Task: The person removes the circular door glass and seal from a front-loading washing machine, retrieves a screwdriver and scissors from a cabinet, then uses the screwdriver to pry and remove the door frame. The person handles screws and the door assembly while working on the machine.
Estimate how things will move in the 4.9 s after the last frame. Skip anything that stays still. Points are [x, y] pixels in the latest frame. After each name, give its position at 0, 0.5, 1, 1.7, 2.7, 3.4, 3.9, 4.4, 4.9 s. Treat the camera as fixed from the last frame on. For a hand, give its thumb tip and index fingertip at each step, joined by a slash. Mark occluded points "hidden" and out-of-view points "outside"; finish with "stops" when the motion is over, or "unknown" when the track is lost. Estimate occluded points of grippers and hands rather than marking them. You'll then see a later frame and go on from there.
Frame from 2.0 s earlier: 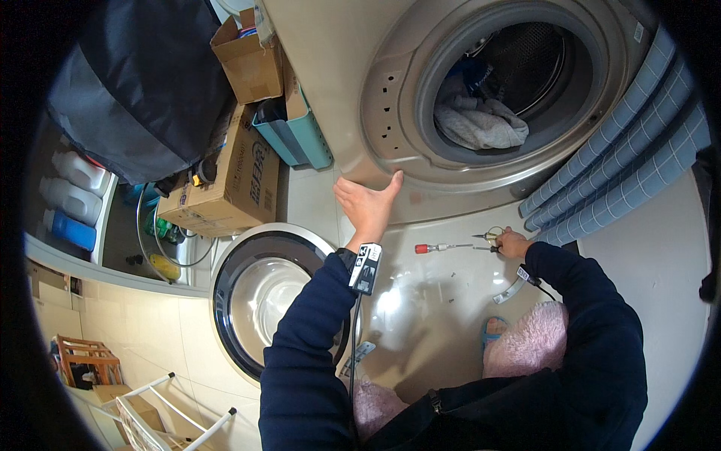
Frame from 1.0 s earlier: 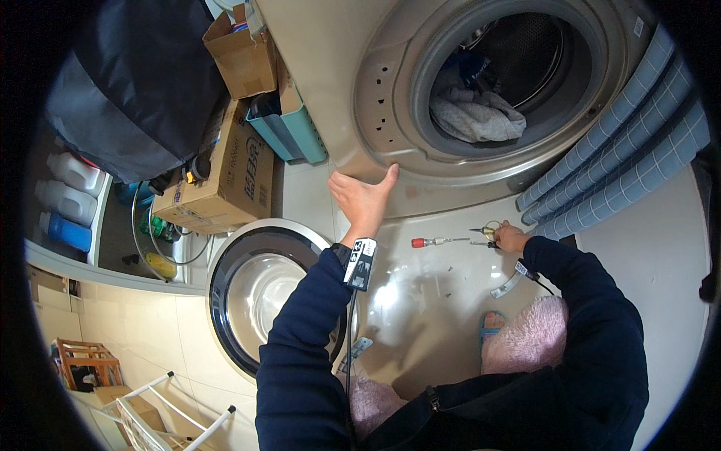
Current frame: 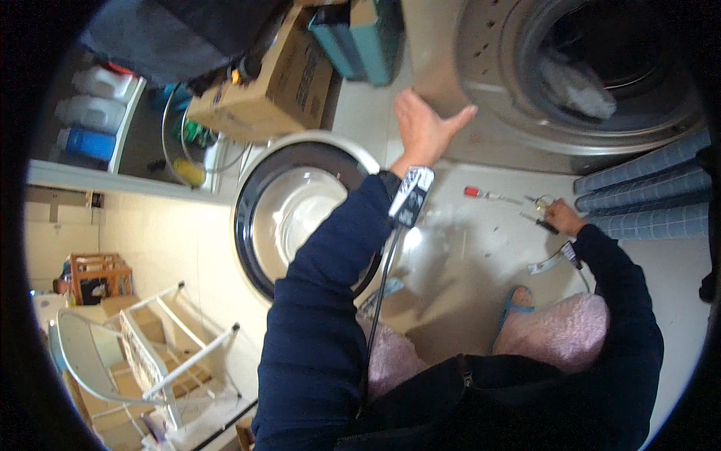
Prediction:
left hand: [468, 112]/[416, 91] [338, 146]/[335, 159] [339, 149]/[329, 161] [341, 145]/[333, 149] [394, 263]/[377, 262] [392, 292]/[379, 287] [441, 242]/[426, 243] [434, 249]/[420, 252] [436, 248]/[424, 253]
right hand: [549, 218]/[550, 217] [538, 209]/[542, 209] [533, 230]/[536, 228] [530, 233]/[534, 230] [526, 229]/[530, 227] [526, 226]/[530, 224] [529, 231]/[532, 229] [552, 225]/[554, 225] [549, 236]/[552, 233]

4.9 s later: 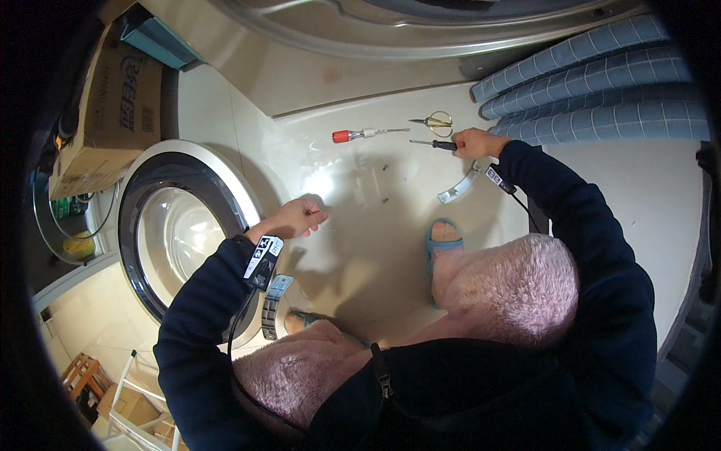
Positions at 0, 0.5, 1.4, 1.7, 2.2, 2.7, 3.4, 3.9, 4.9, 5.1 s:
black-handled screwdriver: [438, 144] [438, 144] [438, 144] [438, 144] [438, 144] [438, 144] [438, 144] [424, 144] [437, 124] [435, 124]
curved metal hinge bracket: [461, 186] [462, 187] [366, 202] [351, 197] [324, 201] [323, 200] [339, 215] [333, 220] stops
left hand: [326, 215]/[316, 224] [327, 215]/[317, 223] [354, 220]/[350, 196] [358, 206]/[360, 204] [333, 208]/[331, 208] [335, 203]/[331, 203] [344, 213]/[341, 219] [338, 216]/[339, 222] [329, 217]/[328, 218] [330, 215]/[328, 219]
right hand: [459, 155]/[462, 150] [472, 167]/[484, 164] [380, 188]/[393, 188] [375, 182]/[376, 180] [410, 185]/[417, 174] [408, 179]/[410, 171] [380, 207]/[384, 207] [431, 146]/[430, 133] [447, 134]/[446, 122] [445, 133]/[448, 122]

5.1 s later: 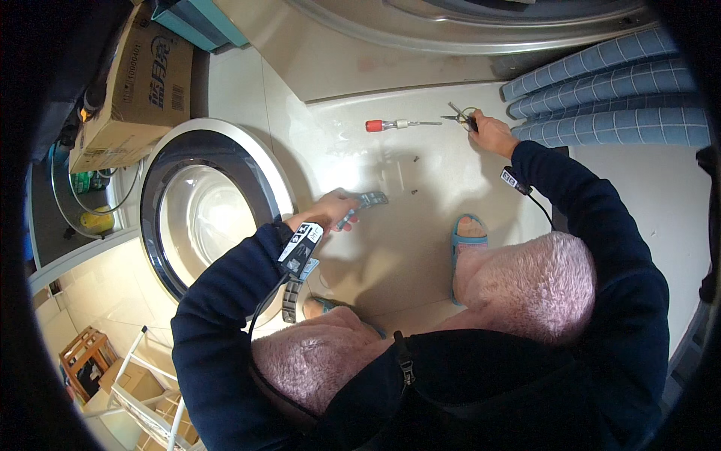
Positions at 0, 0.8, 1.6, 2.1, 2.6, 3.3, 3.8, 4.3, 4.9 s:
curved metal hinge bracket: [357, 206] [358, 191] [367, 193] [367, 193] [368, 192] [370, 192] [375, 193] hidden hidden
left hand: [358, 202]/[355, 206] [343, 192]/[324, 181] [359, 199]/[351, 207] [355, 192]/[357, 197] [358, 192]/[361, 198] [362, 195]/[364, 200] [370, 191]/[372, 199] [378, 172]/[396, 194] [379, 174]/[398, 193]
right hand: [474, 130]/[478, 120] [474, 127]/[477, 115] [459, 157]/[466, 154] [440, 163]/[436, 148] [423, 165]/[419, 156] [424, 195]/[420, 185] [420, 195]/[417, 186] [380, 214]/[386, 195] [388, 204]/[386, 194]

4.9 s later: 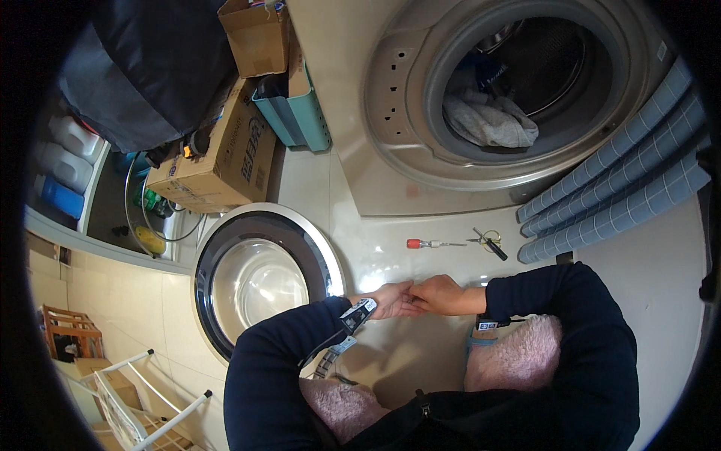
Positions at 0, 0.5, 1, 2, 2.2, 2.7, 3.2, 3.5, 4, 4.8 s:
left hand: [411, 281]/[423, 297] [411, 279]/[424, 295] [408, 274]/[424, 288] [411, 275]/[424, 294] [411, 276]/[424, 294] [406, 269]/[424, 281] [405, 264]/[426, 276] [408, 265]/[426, 278] [410, 266]/[427, 280] [409, 269]/[426, 286]
right hand: [415, 304]/[414, 297] [416, 304]/[414, 295] [414, 301]/[413, 291] [412, 303]/[416, 297] [413, 303]/[416, 298] [414, 292]/[409, 283] stops

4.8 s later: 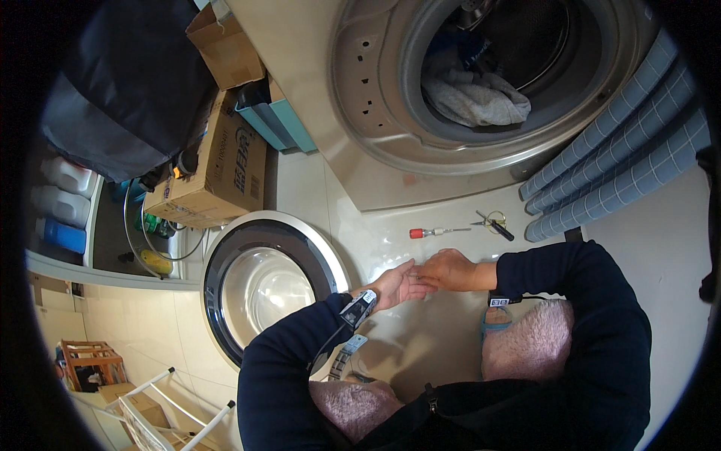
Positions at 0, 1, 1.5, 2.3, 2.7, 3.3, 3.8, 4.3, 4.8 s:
left hand: [413, 261]/[433, 276] [419, 273]/[422, 275] [419, 275]/[422, 277] [419, 272]/[422, 276] [419, 272]/[422, 275] [417, 254]/[423, 262] [407, 230]/[400, 237] [359, 228]/[353, 227] [360, 235]/[353, 230]
right hand: [426, 281]/[418, 274] [426, 277]/[426, 271] [427, 280]/[429, 275] [425, 277]/[426, 271] [424, 278]/[426, 271] [422, 262]/[422, 255] [413, 238]/[412, 237] [464, 266]/[467, 266] [469, 273]/[474, 272]

